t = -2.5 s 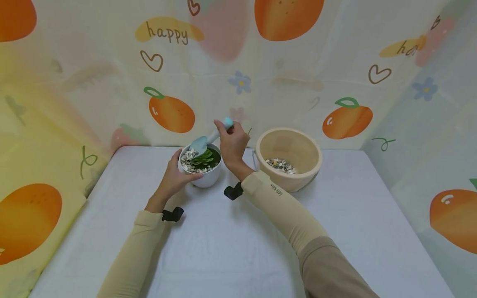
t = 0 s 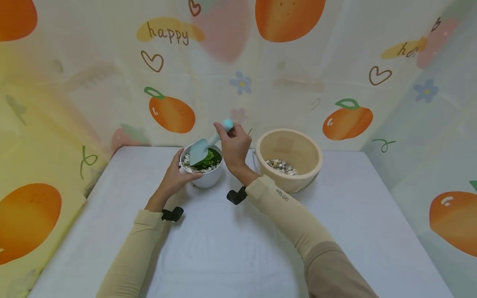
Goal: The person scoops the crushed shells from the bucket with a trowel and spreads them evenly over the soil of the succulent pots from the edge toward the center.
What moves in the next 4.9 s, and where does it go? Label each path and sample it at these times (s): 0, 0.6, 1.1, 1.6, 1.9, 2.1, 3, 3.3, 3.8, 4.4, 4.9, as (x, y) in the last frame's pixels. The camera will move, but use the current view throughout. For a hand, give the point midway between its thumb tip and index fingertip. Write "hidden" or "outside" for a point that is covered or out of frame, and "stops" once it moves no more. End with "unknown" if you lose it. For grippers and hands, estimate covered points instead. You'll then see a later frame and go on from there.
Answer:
light blue trowel: (210, 142) (212, 139) (216, 136) (222, 136) (226, 135) (229, 137) (251, 130) (260, 127) (271, 124) (286, 124) (296, 123)
right hand: (214, 126) (219, 122) (225, 118) (232, 117) (237, 116) (240, 117) (268, 108) (278, 105) (292, 103) (308, 104) (318, 103)

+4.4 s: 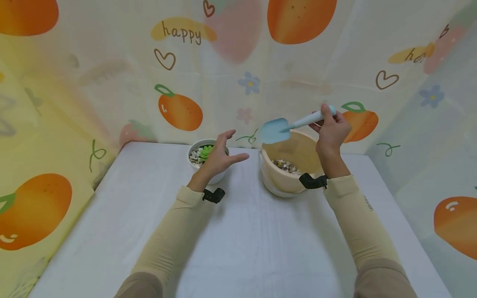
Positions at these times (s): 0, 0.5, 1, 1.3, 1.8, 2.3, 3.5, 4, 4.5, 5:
light blue trowel: (294, 124) (304, 124) (312, 129) (309, 136) (300, 144) (294, 151) (297, 158) (295, 157) stops
left hand: (237, 142) (250, 148) (255, 154) (257, 155) (259, 156) (265, 154) (266, 155) unknown
right hand: (316, 105) (326, 105) (329, 105) (319, 114) (305, 127) (290, 138) (290, 145) (289, 140) (294, 136) (303, 134)

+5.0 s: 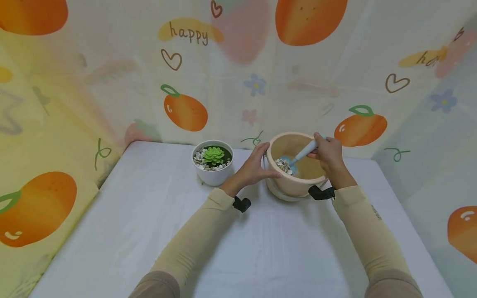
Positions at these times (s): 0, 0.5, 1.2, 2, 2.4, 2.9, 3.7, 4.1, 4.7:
light blue trowel: (298, 157) (300, 155) (311, 149) stops
right hand: (309, 136) (317, 134) (330, 132) (338, 132) (339, 131) (340, 131) (343, 130) (344, 130) (339, 127)

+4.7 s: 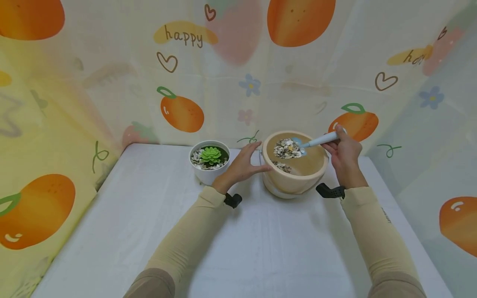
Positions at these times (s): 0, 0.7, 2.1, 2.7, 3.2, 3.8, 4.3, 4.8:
light blue trowel: (307, 145) (299, 139) (268, 137) (254, 139) (240, 141) (233, 139) (231, 140) (228, 141)
right hand: (331, 125) (324, 121) (290, 119) (274, 122) (261, 124) (251, 123) (248, 124) (242, 124)

